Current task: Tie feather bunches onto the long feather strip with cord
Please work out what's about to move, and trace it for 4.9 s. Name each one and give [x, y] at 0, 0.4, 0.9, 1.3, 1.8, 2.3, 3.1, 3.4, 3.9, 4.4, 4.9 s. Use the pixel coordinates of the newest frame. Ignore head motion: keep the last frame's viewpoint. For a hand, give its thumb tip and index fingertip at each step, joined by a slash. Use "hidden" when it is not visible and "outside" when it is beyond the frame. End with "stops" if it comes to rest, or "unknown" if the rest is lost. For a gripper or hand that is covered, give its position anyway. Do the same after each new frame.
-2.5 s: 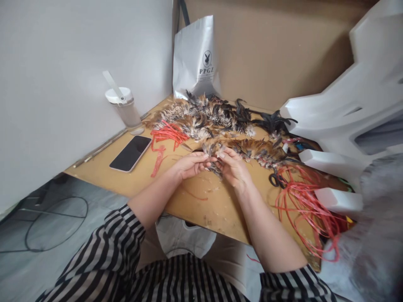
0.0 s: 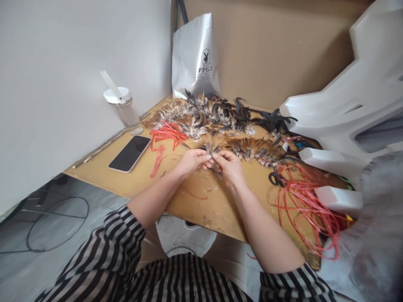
small brown feather bunch: [211, 146] [202, 140] [200, 139] [200, 139] [198, 138] [199, 138] [204, 143] [211, 148] stops
left hand: [212, 157]/[212, 159] [204, 148]/[203, 150] [202, 147]/[200, 149] [201, 147]/[200, 148] [199, 146]/[199, 147] [199, 146]/[199, 147] [206, 152]/[206, 153] [210, 157]/[210, 158] [211, 159]/[212, 159] stops
right hand: [215, 154]/[215, 156] [211, 167]/[209, 169] [211, 168]/[210, 171] [217, 160]/[217, 161] [217, 163]/[216, 164] [208, 173]/[208, 174] [218, 158]/[221, 159] [220, 155]/[224, 157] [213, 156]/[215, 157] stops

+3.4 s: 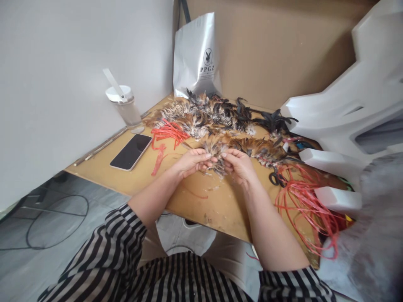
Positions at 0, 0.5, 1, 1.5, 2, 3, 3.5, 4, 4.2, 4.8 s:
small brown feather bunch: [212, 148] [212, 147] [211, 146] [211, 147] [211, 146] [200, 139] stops
left hand: [211, 156]/[211, 157] [213, 158]/[213, 159] [213, 157]/[213, 159] [214, 159]/[213, 161] [215, 160]/[214, 162] [203, 145]/[202, 149] stops
right hand: [222, 154]/[225, 156] [215, 155]/[216, 157] [216, 154]/[216, 157] [215, 154]/[218, 157] [215, 154]/[219, 159] [216, 170]/[213, 172] [216, 167]/[214, 169] [224, 161]/[222, 164] [228, 161]/[225, 163] [218, 160]/[216, 162]

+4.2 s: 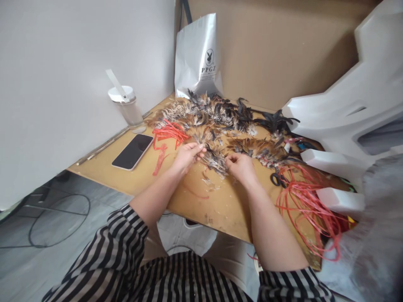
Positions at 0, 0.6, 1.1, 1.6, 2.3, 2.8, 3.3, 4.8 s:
small brown feather bunch: [201, 138] [202, 138] [202, 138] [203, 139] [212, 149] [213, 148] [212, 149] [212, 145]
left hand: [206, 146]/[203, 149] [206, 146]/[205, 150] [207, 146]/[204, 150] [207, 148]/[206, 151] [215, 159]/[214, 163] [214, 158]/[214, 160] [215, 159]/[213, 162] [214, 157]/[214, 159]
right hand: [229, 162]/[226, 164] [219, 160]/[217, 162] [227, 162]/[225, 165] [226, 155]/[226, 152] [214, 163]/[215, 163] [217, 156]/[219, 157] [215, 157]/[218, 158] [215, 155]/[216, 153]

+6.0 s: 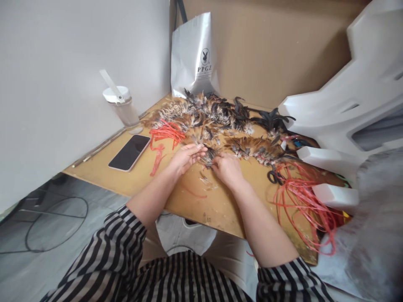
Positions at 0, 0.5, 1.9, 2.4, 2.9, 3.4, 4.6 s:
small brown feather bunch: [199, 137] [202, 140] [210, 147] [209, 147] [204, 141] stops
left hand: [202, 147]/[203, 147] [204, 149]/[206, 149] [211, 157]/[211, 159] [211, 156]/[210, 160] [207, 151]/[206, 155] stops
right hand: [214, 163]/[214, 165] [221, 151]/[221, 153] [214, 155]/[216, 157] [215, 155]/[215, 156] [215, 159]/[217, 161] [222, 153]/[223, 155] [214, 155]/[214, 153]

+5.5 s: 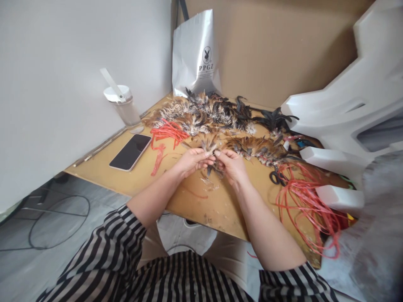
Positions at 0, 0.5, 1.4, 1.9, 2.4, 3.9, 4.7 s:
right hand: [216, 152]/[219, 157] [215, 153]/[217, 158] [215, 154]/[217, 158] [211, 168]/[213, 171] [213, 169]/[213, 171] [218, 152]/[224, 159] [215, 154]/[218, 159]

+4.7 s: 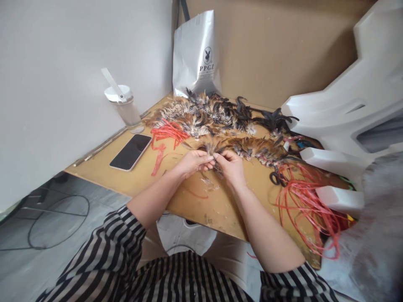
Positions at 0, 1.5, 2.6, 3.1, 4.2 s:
left hand: [214, 158]/[214, 161] [208, 153]/[210, 152] [211, 154]/[211, 157] [212, 155]/[212, 159] [213, 156]/[211, 158]

